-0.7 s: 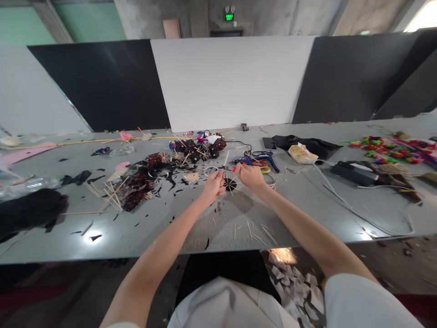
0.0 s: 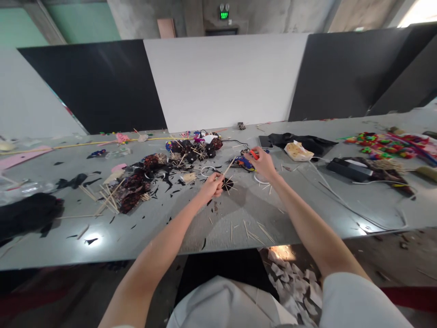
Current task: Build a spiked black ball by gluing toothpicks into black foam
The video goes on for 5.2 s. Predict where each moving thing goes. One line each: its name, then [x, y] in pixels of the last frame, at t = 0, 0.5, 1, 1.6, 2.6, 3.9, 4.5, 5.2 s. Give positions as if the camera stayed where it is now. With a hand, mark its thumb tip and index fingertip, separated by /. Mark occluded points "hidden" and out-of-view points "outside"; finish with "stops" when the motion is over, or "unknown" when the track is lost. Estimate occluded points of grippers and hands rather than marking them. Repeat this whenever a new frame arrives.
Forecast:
thin wooden stick: [227, 169] [222, 167] [203, 188] [204, 188] [200, 178] [219, 169] [214, 158] [208, 152]
orange utility knife: [254, 154] [242, 157] [223, 178] [215, 185] [216, 197] [294, 165] stops
blue-handled cutting pliers: [262, 157] [262, 157] [262, 157] [262, 157] [262, 157] [262, 157] [278, 139] [227, 154]
left hand: [226, 174]/[222, 180] [204, 163]/[210, 167] [203, 161]/[200, 174] [205, 162]/[203, 175] [197, 158]/[197, 170] [203, 166]/[202, 168] [203, 169]/[203, 165] [197, 163]/[203, 165]
right hand: [245, 154]/[249, 155] [233, 162]/[237, 166] [219, 183]/[222, 182] [213, 187]/[216, 186] [215, 199]/[219, 197] unknown

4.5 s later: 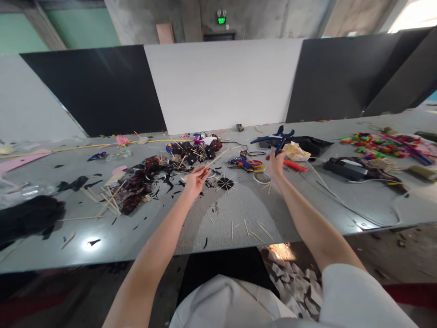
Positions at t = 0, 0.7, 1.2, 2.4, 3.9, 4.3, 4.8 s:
thin wooden stick: [214, 159] [208, 154] [205, 159] [213, 155] [217, 159] [216, 159] [213, 158]
blue-handled cutting pliers: [277, 140] [227, 155] [215, 163] [221, 169] [223, 170] [223, 170] [225, 174]
right hand: [272, 152]/[275, 149] [234, 176]/[231, 166] [220, 179]/[220, 168] [228, 171]/[227, 170] [225, 175]/[220, 174] [225, 175]/[220, 176] [234, 172]/[230, 174]

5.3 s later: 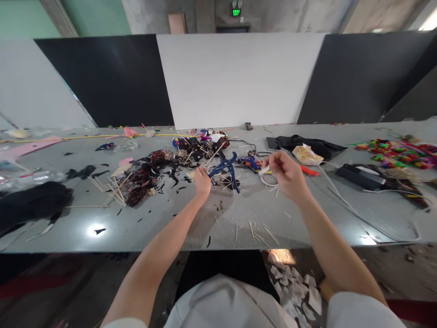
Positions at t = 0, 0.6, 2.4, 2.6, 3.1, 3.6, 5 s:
thin wooden stick: [215, 153] [217, 155] hidden hidden [233, 154] [238, 162] [239, 162]
blue-handled cutting pliers: [227, 169] [229, 170] [234, 175] [244, 171] [267, 154] [254, 161] [247, 162]
right hand: [270, 164]/[268, 168] [312, 274]/[321, 281] [229, 181]/[220, 178] [242, 174]/[229, 174] [262, 157]/[262, 156] [251, 165]/[253, 162] [247, 167]/[248, 166]

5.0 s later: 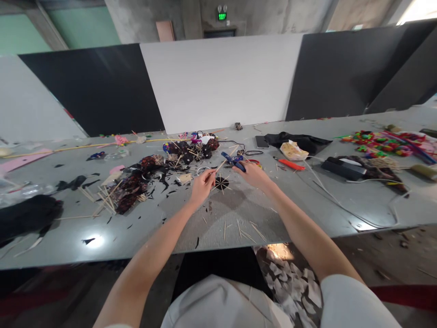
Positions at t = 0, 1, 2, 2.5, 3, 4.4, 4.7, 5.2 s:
thin wooden stick: [224, 162] [224, 162] [226, 162] [227, 163] [212, 162] [226, 176] [224, 178] [222, 179]
blue-handled cutting pliers: [234, 162] [231, 165] [235, 163] [236, 163] [257, 147] [269, 166] stops
left hand: [215, 173]/[218, 173] [217, 174]/[218, 174] [216, 176]/[213, 185] [216, 176]/[213, 185] [209, 171]/[209, 182] [222, 183]/[220, 190] stops
right hand: [233, 167]/[235, 166] [230, 170]/[236, 170] [233, 169]/[242, 164] [235, 167]/[242, 167] [255, 150]/[257, 161] [230, 166]/[233, 173] [227, 170]/[232, 176] [223, 175]/[226, 180]

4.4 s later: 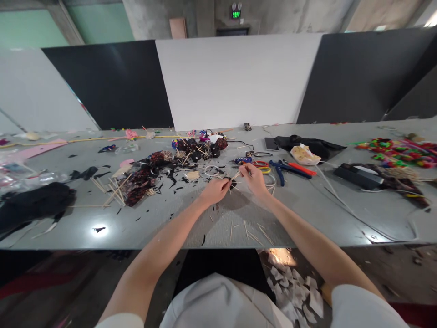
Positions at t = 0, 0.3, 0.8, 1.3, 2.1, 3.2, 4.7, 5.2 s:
thin wooden stick: [236, 176] [233, 178] [231, 179] [223, 168] [224, 169] [208, 162] [203, 155] [204, 155]
left hand: [231, 183]/[229, 190] [233, 185]/[230, 191] [230, 183]/[228, 189] [222, 175]/[223, 182] [223, 176]/[223, 183] [210, 168]/[214, 173] [204, 163]/[208, 169] [207, 163]/[209, 170]
right hand: [241, 167]/[242, 174] [237, 171]/[241, 177] [232, 175]/[235, 181] [243, 175]/[238, 175] [243, 174]/[242, 175] [234, 164]/[230, 162] [225, 171]/[224, 177] [222, 175]/[225, 181]

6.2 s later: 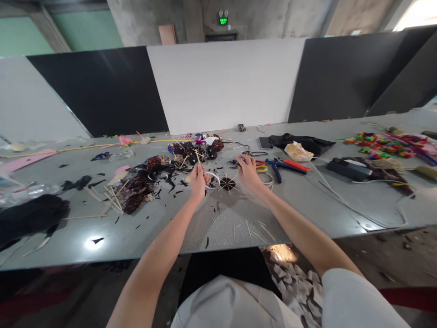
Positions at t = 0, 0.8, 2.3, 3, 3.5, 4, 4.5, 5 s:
thin wooden stick: [198, 159] [216, 165] [226, 171] [226, 170] [227, 172] [224, 173] stops
left hand: [200, 163]/[204, 170] [216, 170]/[217, 176] [223, 176]/[224, 182] [223, 175]/[224, 181] [225, 178]/[227, 181] [224, 178]/[223, 174] [221, 177]/[224, 169] [221, 177]/[222, 170]
right hand: [236, 168]/[233, 160] [228, 169]/[229, 172] [234, 164]/[235, 168] [234, 164]/[235, 168] [234, 165]/[234, 169] [228, 171]/[228, 174] stops

